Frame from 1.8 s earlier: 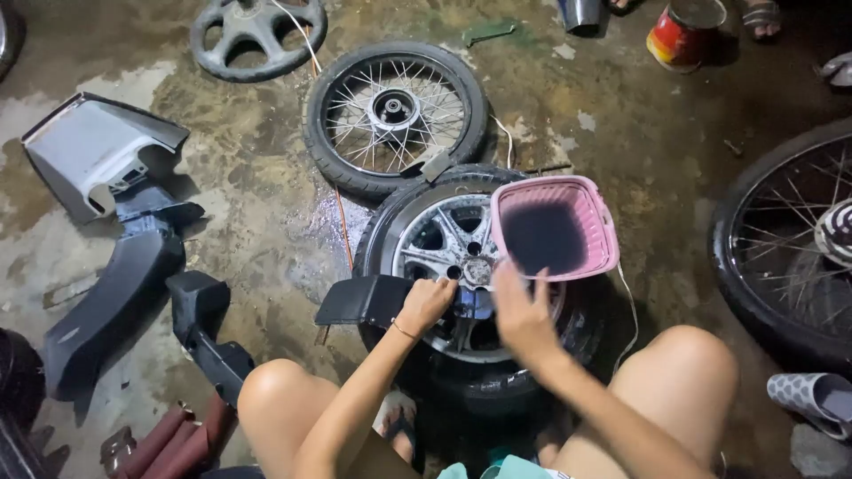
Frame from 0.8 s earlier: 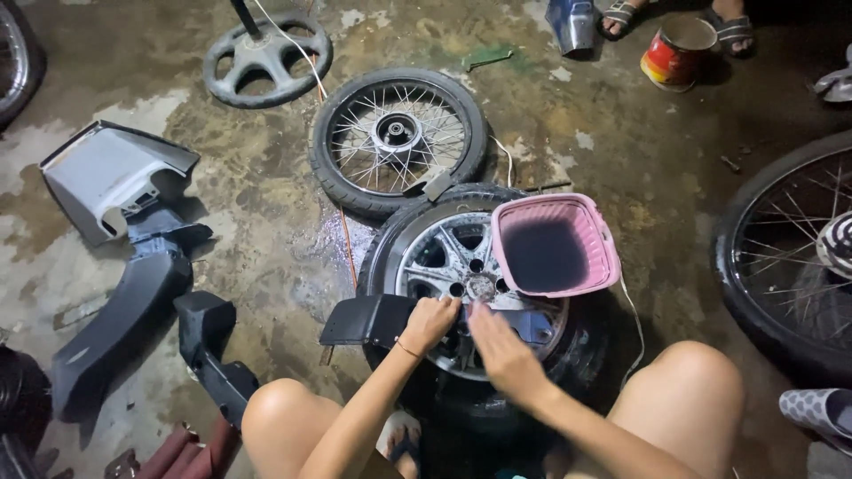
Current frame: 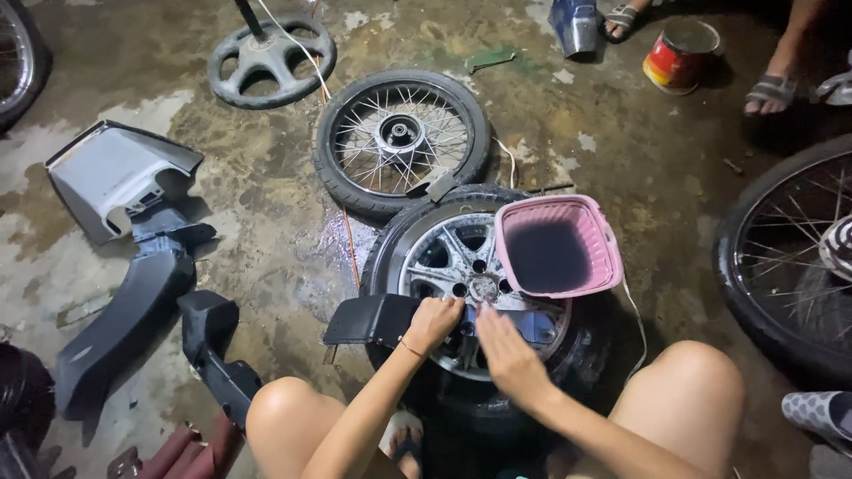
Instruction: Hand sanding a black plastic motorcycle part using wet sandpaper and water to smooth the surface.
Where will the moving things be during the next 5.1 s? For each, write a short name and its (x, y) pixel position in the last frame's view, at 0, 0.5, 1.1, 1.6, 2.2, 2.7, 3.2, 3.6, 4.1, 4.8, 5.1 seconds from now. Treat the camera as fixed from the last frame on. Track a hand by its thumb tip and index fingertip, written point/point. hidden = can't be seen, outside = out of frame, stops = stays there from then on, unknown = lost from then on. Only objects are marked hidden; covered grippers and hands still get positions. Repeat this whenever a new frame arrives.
folded reddish-brown sandpaper: (483, 310) (474, 314) (529, 256) (517, 264) (475, 315) (477, 311) (485, 305) (469, 324) (471, 323) (508, 277) (479, 314)
right hand: (492, 341)/(476, 317) (478, 352)/(469, 320) (527, 285)/(521, 260) (519, 294)/(510, 272) (484, 349)/(466, 327) (485, 339)/(472, 317) (489, 328)/(479, 307) (479, 358)/(461, 335) (479, 356)/(462, 334) (512, 319)/(505, 282) (482, 353)/(473, 319)

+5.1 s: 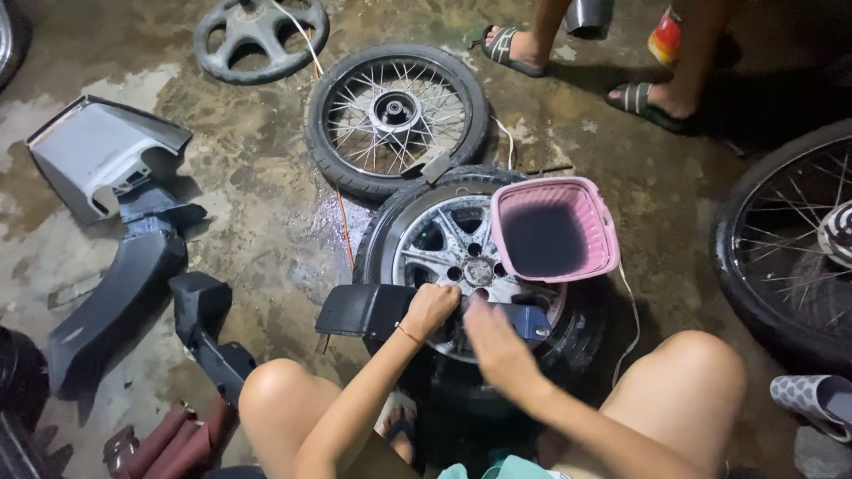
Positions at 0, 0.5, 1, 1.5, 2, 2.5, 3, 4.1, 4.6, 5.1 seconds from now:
folded reddish-brown sandpaper: (474, 303) (467, 309) (460, 319) (487, 306) (469, 309) (466, 305) (469, 312) (498, 269) (478, 297) (459, 310)
right hand: (476, 342)/(468, 308) (471, 344)/(462, 313) (473, 348)/(456, 324) (491, 305)/(494, 304) (475, 336)/(467, 322) (467, 341)/(461, 308) (472, 344)/(467, 311) (500, 297)/(498, 268) (480, 326)/(473, 295) (467, 342)/(456, 310)

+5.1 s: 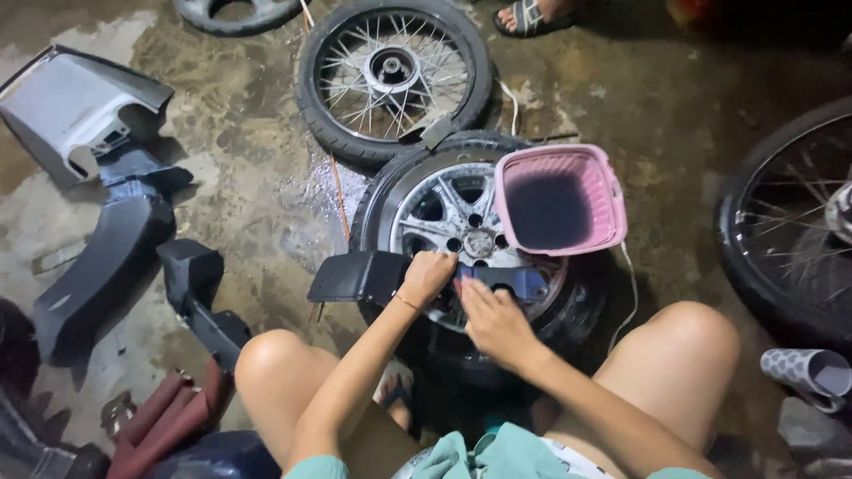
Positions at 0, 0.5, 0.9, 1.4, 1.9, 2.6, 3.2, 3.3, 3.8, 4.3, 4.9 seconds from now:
folded reddish-brown sandpaper: (462, 285) (481, 268) (475, 277) (505, 263) (498, 267) (476, 279) (510, 260) (503, 264) (489, 271) (484, 271) (478, 275)
right hand: (469, 317)/(459, 285) (485, 293)/(478, 266) (480, 307)/(472, 278) (498, 290)/(502, 261) (483, 294)/(493, 267) (465, 306)/(472, 280) (492, 283)/(508, 262) (486, 291)/(499, 266) (477, 302)/(486, 273) (480, 304)/(483, 274) (462, 306)/(477, 276)

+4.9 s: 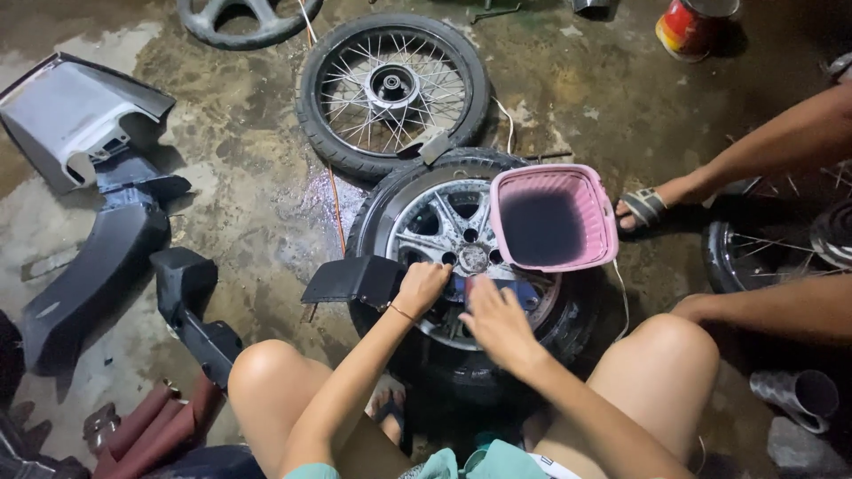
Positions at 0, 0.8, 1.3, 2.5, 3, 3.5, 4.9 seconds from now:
black plastic motorcycle part: (418, 285) (419, 284) (416, 281) (426, 285) (425, 288) (420, 269) (429, 250)
left hand: (440, 272)/(444, 273) (439, 271)/(443, 272) (437, 270)/(440, 270) (515, 217)/(511, 205) (527, 228)/(521, 230) (540, 206)/(542, 206) (551, 221)/(554, 228)
right hand: (457, 316)/(472, 287) (448, 325)/(462, 294) (466, 323)/(476, 288) (477, 318)/(475, 288) (485, 333)/(499, 334) (487, 335)/(488, 333) (475, 337)/(474, 326)

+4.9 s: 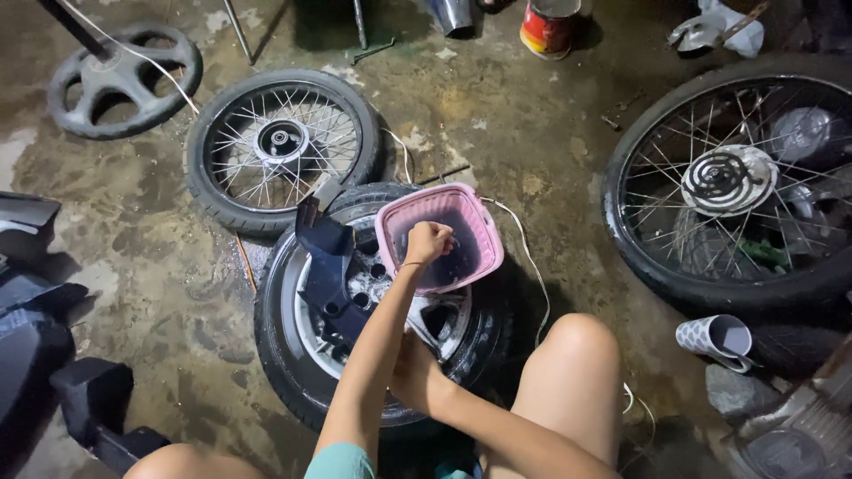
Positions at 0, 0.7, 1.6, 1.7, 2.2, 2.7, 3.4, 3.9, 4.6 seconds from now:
black plastic motorcycle part: (330, 290) (331, 292) (331, 283) (331, 283) (329, 282) (325, 303) (326, 298) (327, 311) (311, 328)
folded reddish-brown sandpaper: hidden hidden hidden hidden hidden (385, 302) (376, 292) stops
left hand: (447, 233)/(452, 238) (438, 227)/(437, 234) (440, 220)/(439, 242) (437, 227)/(441, 239) (431, 246)/(423, 231) (329, 270)/(323, 265) (336, 337)/(331, 335) (334, 319)/(330, 322) (312, 318)/(306, 289)
right hand: (389, 366)/(387, 356) (392, 373)/(391, 361) (391, 359)/(393, 346) (392, 364)/(391, 345) (394, 369)/(399, 345) (395, 330)/(384, 307) (384, 319)/(378, 297) (385, 314)/(381, 293) (385, 314)/(383, 292)

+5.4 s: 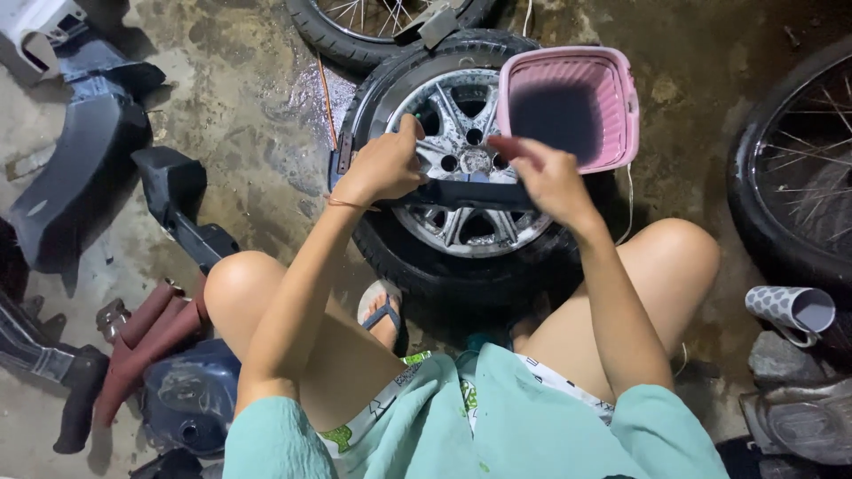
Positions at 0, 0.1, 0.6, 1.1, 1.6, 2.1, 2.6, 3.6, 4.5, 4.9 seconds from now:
black plastic motorcycle part: (433, 192) (433, 191) (437, 187) (435, 167) (437, 163) (438, 161) (442, 159) (435, 171) stops
folded reddish-brown sandpaper: (506, 146) (490, 170) (506, 184) (511, 173) (515, 172) (520, 171) (526, 175) (519, 181) stops
left hand: (417, 174)/(415, 137) (424, 177)/(420, 139) (458, 172)/(460, 156) (477, 205)/(484, 184) (477, 182)/(479, 175) (333, 93)/(418, 92) (438, 132)/(415, 119) (424, 140)/(405, 138) (387, 88)/(398, 82) (407, 92)/(417, 80)
right hand: (503, 159)/(491, 144) (478, 179)/(471, 168) (492, 201)/(489, 181) (497, 187)/(498, 173) (499, 187)/(500, 172) (503, 184)/(506, 171) (511, 188)/(511, 176) (502, 193)/(502, 181) stops

